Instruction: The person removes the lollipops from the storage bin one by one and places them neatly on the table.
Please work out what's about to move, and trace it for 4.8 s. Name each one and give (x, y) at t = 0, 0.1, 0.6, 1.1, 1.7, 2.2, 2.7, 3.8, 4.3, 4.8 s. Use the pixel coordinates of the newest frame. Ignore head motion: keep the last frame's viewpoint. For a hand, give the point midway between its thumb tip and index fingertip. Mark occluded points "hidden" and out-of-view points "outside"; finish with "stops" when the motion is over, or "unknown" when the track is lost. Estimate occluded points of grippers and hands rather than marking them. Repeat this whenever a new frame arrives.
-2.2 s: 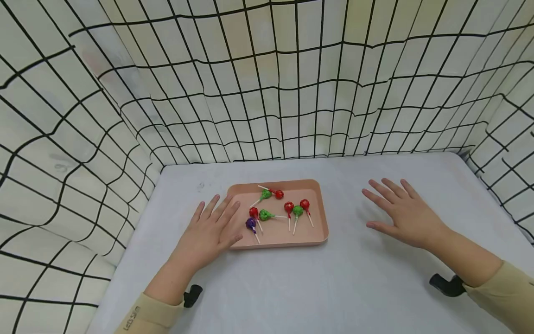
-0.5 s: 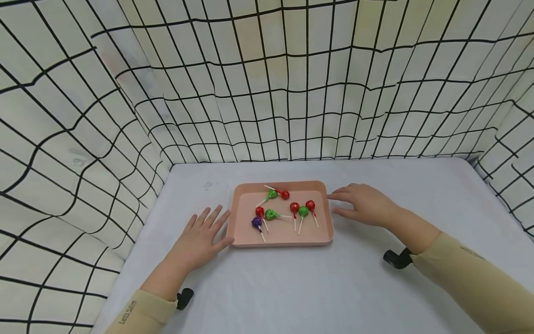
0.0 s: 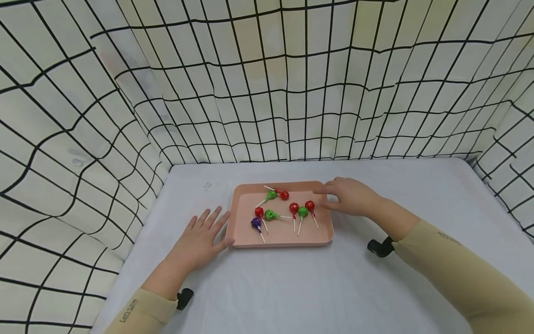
red lollipop: (310, 207) (310, 207) (310, 207) (310, 207) (310, 207) (311, 200) (316, 193) (343, 196) (338, 196) (348, 205)
right hand: (306, 200) (305, 199) (299, 202) (298, 206) (296, 208) (298, 201) (305, 194) (331, 198) (326, 199) (326, 193)

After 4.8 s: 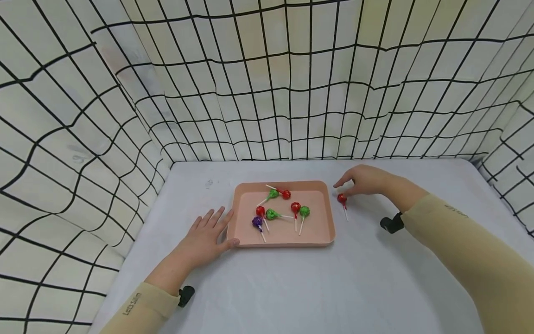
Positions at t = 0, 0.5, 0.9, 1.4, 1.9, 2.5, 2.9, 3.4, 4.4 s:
green lollipop: (304, 212) (304, 212) (304, 212) (304, 212) (304, 212) (304, 213) (305, 213) (307, 210) (330, 192)
right hand: (328, 193) (320, 191) (306, 195) (292, 203) (292, 211) (293, 214) (294, 214) (294, 208) (315, 192)

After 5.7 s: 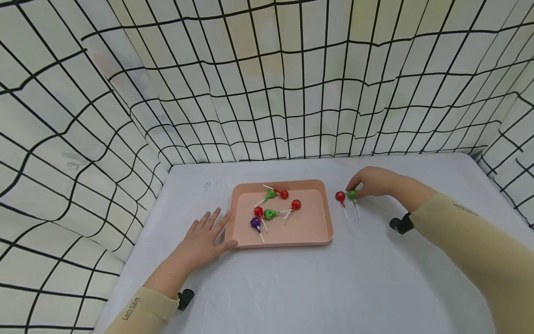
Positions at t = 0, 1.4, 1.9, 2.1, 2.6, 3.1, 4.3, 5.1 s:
red lollipop: (295, 205) (295, 205) (295, 205) (295, 205) (295, 205) (294, 205) (301, 196) (323, 188)
right hand: (339, 195) (323, 187) (300, 190) (294, 191) (287, 200) (284, 205) (291, 195) (310, 188)

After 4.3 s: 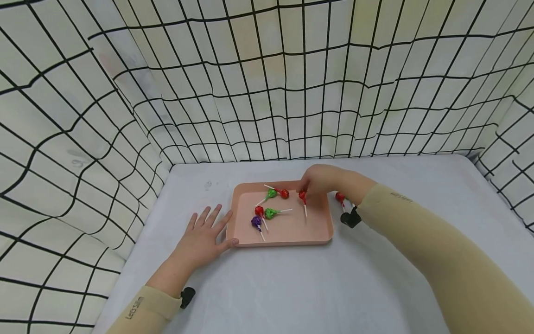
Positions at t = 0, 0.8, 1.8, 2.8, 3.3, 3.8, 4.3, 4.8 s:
red lollipop: (302, 196) (323, 187) (363, 191) stops
right hand: (291, 195) (311, 187) (349, 189) (347, 190) (344, 188) (328, 185) (300, 187) (274, 192)

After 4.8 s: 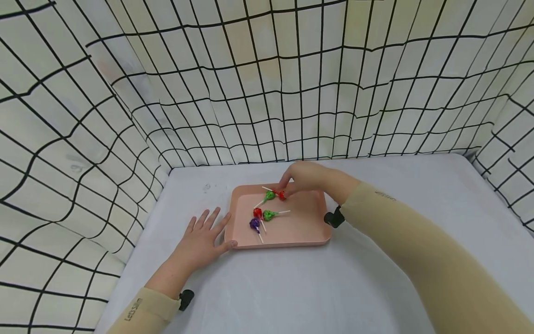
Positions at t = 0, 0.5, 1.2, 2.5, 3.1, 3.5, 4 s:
green lollipop: (269, 215) (269, 215) (267, 216) (276, 214) (282, 214) (283, 204) (295, 194)
right hand: (271, 194) (262, 207) (254, 212) (265, 217) (268, 214) (270, 205) (282, 193)

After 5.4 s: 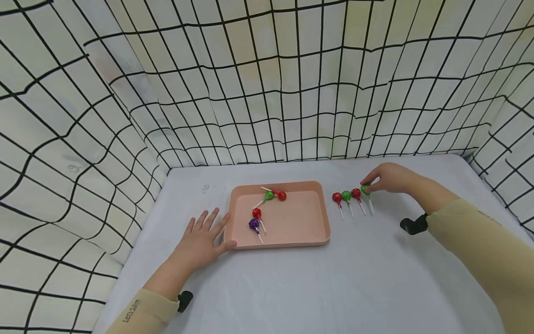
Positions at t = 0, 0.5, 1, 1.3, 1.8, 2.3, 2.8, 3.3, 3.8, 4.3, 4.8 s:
right hand: (352, 188) (352, 190) (350, 187) (348, 185) (335, 184) (309, 184) (280, 187) (271, 195) (269, 198) (275, 198) (275, 202)

